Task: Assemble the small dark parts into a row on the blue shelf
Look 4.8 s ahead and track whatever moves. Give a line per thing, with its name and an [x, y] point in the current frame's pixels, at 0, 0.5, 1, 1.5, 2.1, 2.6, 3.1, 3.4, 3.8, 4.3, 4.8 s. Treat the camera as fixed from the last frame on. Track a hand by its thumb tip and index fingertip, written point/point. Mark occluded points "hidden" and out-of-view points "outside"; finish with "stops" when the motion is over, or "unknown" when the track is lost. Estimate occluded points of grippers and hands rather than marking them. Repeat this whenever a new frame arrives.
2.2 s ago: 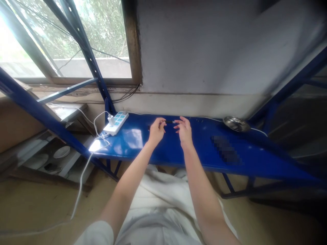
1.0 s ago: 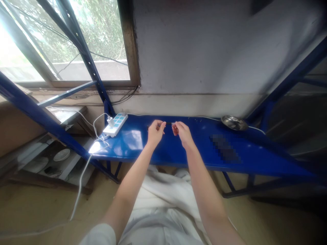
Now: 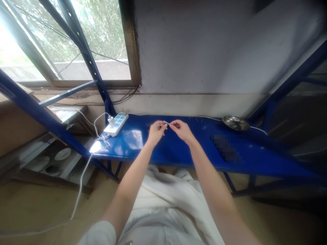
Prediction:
small dark swivel USB drive: [168, 124] [168, 126] [168, 128] [180, 128] [181, 122] stops
left hand: [167, 125]/[166, 124] [167, 127]/[167, 126] [169, 129]/[168, 128] [157, 134]/[158, 135] [158, 135]/[159, 136] [158, 135]/[159, 136] [157, 135]/[159, 136] [157, 135]/[159, 136] [157, 135]/[158, 136] [150, 129]/[151, 131] [144, 131]/[145, 129]
right hand: [170, 126]/[171, 126] [167, 130]/[168, 130] [168, 132]/[170, 134] [179, 129]/[182, 131] [181, 125]/[182, 126] [179, 126]/[180, 126] [181, 126]/[180, 126] [181, 128]/[180, 127] [183, 129]/[183, 128] [180, 135]/[178, 133] [178, 136]/[176, 134]

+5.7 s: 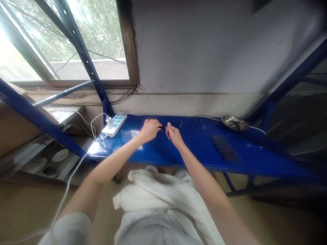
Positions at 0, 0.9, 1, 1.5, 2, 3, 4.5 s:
small dark swivel USB drive: [162, 127] [166, 124] [165, 123] [165, 122] [165, 124] [163, 127] [178, 125]
left hand: [159, 128]/[162, 127] [162, 122]/[161, 129] [162, 119]/[160, 128] [161, 118]/[158, 127] [162, 122]/[161, 125] [162, 125]/[164, 126] [156, 135]/[158, 137]
right hand: [168, 123]/[167, 134] [170, 117]/[174, 128] [170, 117]/[173, 127] [169, 122]/[171, 126] [169, 128]/[166, 128] [162, 131]/[162, 132] [178, 128]/[179, 129]

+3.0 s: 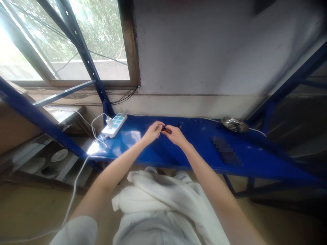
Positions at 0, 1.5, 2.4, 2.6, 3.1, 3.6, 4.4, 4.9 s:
small dark swivel USB drive: [163, 128] [179, 127] stops
left hand: [163, 126]/[164, 127] [156, 136]/[158, 138] [156, 136]/[157, 138] [156, 136]/[158, 138] [156, 136]/[157, 138] [155, 136]/[157, 138] [155, 136]/[157, 139] [164, 134]/[162, 126]
right hand: [162, 132]/[162, 133] [178, 129]/[179, 130] [182, 130]/[181, 130] [181, 129]/[182, 130] [180, 130]/[181, 129] [182, 130]/[181, 131] [161, 132]/[163, 132] [167, 133]/[167, 133]

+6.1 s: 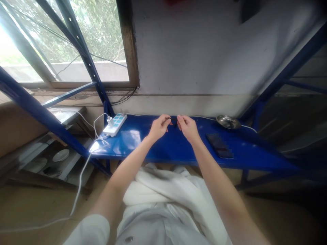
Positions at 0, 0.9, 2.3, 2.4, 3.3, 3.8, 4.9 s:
small dark swivel USB drive: [173, 119] [170, 119] [175, 122] [178, 124] [176, 126] [178, 127] [178, 126]
left hand: [170, 120]/[171, 120] [167, 114]/[165, 128] [162, 127]/[163, 127] [158, 131]/[159, 132] [153, 134]/[155, 138] [153, 135]/[155, 138] [162, 133]/[157, 124]
right hand: [178, 116]/[180, 126] [174, 121]/[172, 121] [175, 123]/[177, 124] [179, 124]/[181, 126] [175, 128]/[176, 130] [178, 129]/[177, 129] [178, 132]/[181, 130]

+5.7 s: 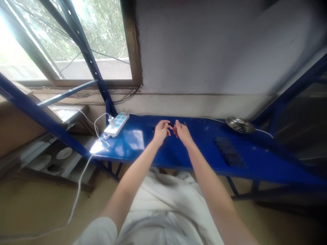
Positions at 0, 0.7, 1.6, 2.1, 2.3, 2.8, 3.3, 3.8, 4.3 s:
small dark swivel USB drive: [171, 126] [166, 122] [167, 127] [182, 131] [181, 131] [181, 130] [183, 131] stops
left hand: [168, 123]/[170, 122] [163, 121]/[162, 125] [162, 124]/[163, 126] unknown
right hand: [176, 120]/[174, 130] [170, 122]/[170, 124] [167, 128]/[169, 130] [181, 133]/[182, 135] [180, 133]/[181, 135] [179, 132]/[180, 133] [183, 133]/[184, 134] stops

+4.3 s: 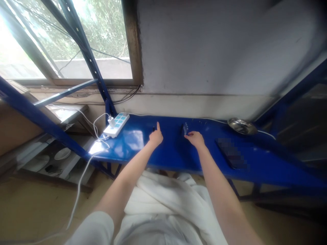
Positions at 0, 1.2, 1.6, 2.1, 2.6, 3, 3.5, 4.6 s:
small dark swivel USB drive: [158, 129] [172, 130] [173, 131] [170, 130] [167, 131] [165, 132] [163, 126] [167, 129]
left hand: [161, 134]/[157, 124] [167, 129]/[170, 127] [168, 129]/[170, 128] [165, 128]/[167, 130] [163, 128]/[164, 130] [159, 126]/[160, 129] [165, 127]/[164, 130] [164, 128]/[166, 125]
right hand: [185, 136]/[187, 135] [177, 125]/[177, 135] [177, 129]/[177, 135] [175, 130]/[175, 135] [172, 132]/[170, 134] [170, 133]/[169, 134] [167, 129]/[165, 128] [166, 131]/[168, 134]

